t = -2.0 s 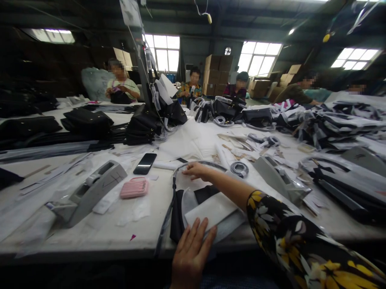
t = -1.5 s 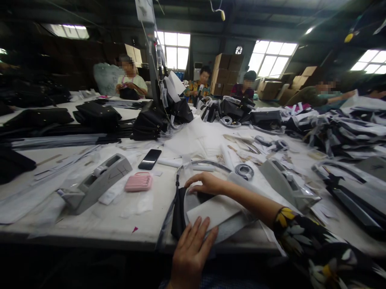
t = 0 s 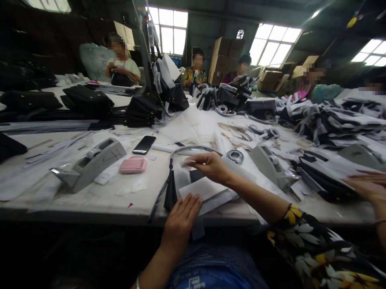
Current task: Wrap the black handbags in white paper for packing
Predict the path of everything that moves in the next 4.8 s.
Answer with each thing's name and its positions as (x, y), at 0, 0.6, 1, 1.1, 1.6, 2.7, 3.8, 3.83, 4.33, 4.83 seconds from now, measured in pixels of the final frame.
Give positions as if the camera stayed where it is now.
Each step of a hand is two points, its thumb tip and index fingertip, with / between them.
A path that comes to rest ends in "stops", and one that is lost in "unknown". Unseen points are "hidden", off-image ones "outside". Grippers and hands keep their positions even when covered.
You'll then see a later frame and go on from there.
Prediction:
black handbag: (199, 189) (205, 186) (203, 187) (203, 186) (202, 186) (208, 185) (205, 186) (204, 185) stops
white wrapping paper: (203, 189) (208, 187) (206, 188) (207, 186) (206, 187) (211, 189) (209, 188) stops
left hand: (191, 214)/(202, 201) (187, 212)/(190, 200) (189, 215)/(199, 206) (188, 215)/(200, 206) (189, 215)/(199, 205) (189, 213)/(202, 205) (191, 214)/(200, 205) (191, 214)/(199, 205) (189, 214)/(194, 209) (189, 215)/(195, 201)
right hand: (188, 166)/(183, 165) (205, 213)/(192, 210) (197, 185)/(192, 182) (191, 179)/(187, 175) (188, 177)/(184, 176) (214, 256)/(205, 253) (210, 216)/(199, 216) (208, 213)/(198, 212) (193, 192)/(194, 194) (191, 184)/(193, 181)

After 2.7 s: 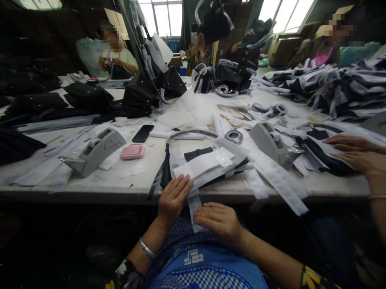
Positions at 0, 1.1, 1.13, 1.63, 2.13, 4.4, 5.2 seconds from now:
black handbag: (200, 165) (196, 164) (195, 164) (194, 163) (195, 165) (197, 165) (191, 164)
white wrapping paper: (203, 167) (200, 165) (199, 165) (199, 163) (200, 166) (202, 167) (195, 172)
left hand: (183, 191)/(193, 182) (184, 190)/(191, 182) (184, 191)/(191, 182) (183, 191)/(187, 186) (183, 192)/(188, 179) (183, 192)/(189, 179) (181, 189)/(188, 176)
right hand: (203, 224)/(195, 222) (197, 190)/(188, 190) (196, 187)/(187, 187) (187, 172)/(188, 174) (186, 165)/(187, 162) (313, 165)/(309, 165) (191, 176)/(194, 174)

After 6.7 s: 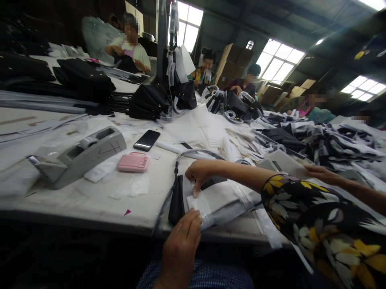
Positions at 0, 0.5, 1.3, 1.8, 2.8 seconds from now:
black handbag: (211, 198) (211, 199) (218, 200) (212, 198) (236, 189)
white wrapping paper: (217, 201) (217, 204) (220, 205) (216, 202) (232, 195)
left hand: (191, 229)/(203, 218) (191, 230)/(202, 220) (189, 215)/(192, 204) (191, 147)/(191, 153) (222, 142)/(220, 153)
right hand: (195, 199)/(194, 184) (190, 188)/(190, 181) (234, 194)/(233, 181) (244, 214)/(244, 197) (253, 170)/(243, 162)

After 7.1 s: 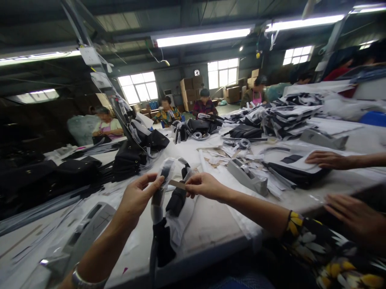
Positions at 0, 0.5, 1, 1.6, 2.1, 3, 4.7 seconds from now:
black handbag: (173, 217) (175, 217) (172, 217) (168, 217) (168, 216) (178, 198) (178, 205)
white wrapping paper: (183, 219) (185, 218) (181, 219) (177, 219) (176, 220) (181, 208) (185, 207)
narrow cardboard strip: (179, 185) (172, 174) (174, 178) (171, 177) (167, 179) (172, 184) (167, 182)
left hand: (167, 177)/(165, 175) (173, 179)/(171, 176) (173, 179)/(175, 175) (169, 178)/(165, 169) (171, 180)/(166, 171) (171, 192)/(168, 174) (167, 182)/(163, 178)
right hand: (182, 187)/(183, 190) (176, 183)/(174, 185) unknown

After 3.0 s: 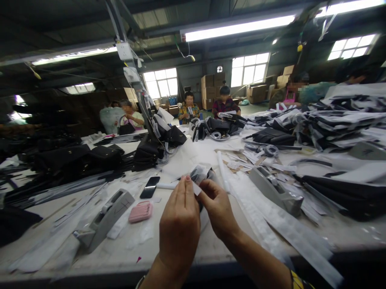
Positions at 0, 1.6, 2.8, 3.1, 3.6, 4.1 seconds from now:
black handbag: (201, 205) (200, 208) (184, 221) (187, 222) stops
white wrapping paper: (204, 217) (203, 216) (194, 228) (196, 227) stops
narrow cardboard strip: (195, 188) (188, 183) stops
left hand: (194, 197)/(192, 177) (189, 184)/(183, 178) (194, 188)/(193, 180) (195, 190)/(194, 180) (191, 187)/(190, 181) (189, 185)/(188, 178)
right hand: (195, 189)/(197, 189) (300, 187)/(303, 195) (191, 186)/(196, 196) (193, 185)/(198, 196) (192, 185)/(202, 200) (211, 189)/(212, 174)

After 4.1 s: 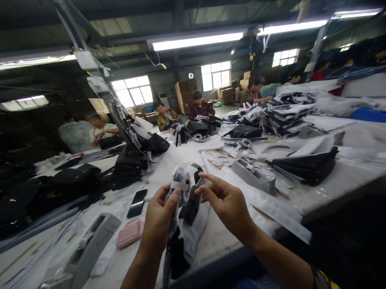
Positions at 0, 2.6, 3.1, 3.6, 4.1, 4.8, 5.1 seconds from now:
black handbag: (185, 225) (192, 202) (198, 225) stops
white wrapping paper: (194, 228) (202, 202) (200, 217) (197, 236) stops
brown hang tag with string: hidden hidden (207, 159) (215, 218) (216, 217) (215, 221) (220, 218)
left hand: (180, 189)/(177, 182) (168, 191)/(169, 184) (216, 162)/(212, 147) (208, 184)/(206, 182) (197, 187)/(194, 185) (203, 185)/(204, 190) (205, 187)/(203, 189)
right hand: (201, 187)/(199, 174) (211, 138)/(210, 140) (210, 159)/(209, 159) (215, 198)/(203, 187) (214, 200)/(207, 196) (217, 200)/(206, 180) (214, 206)/(204, 198)

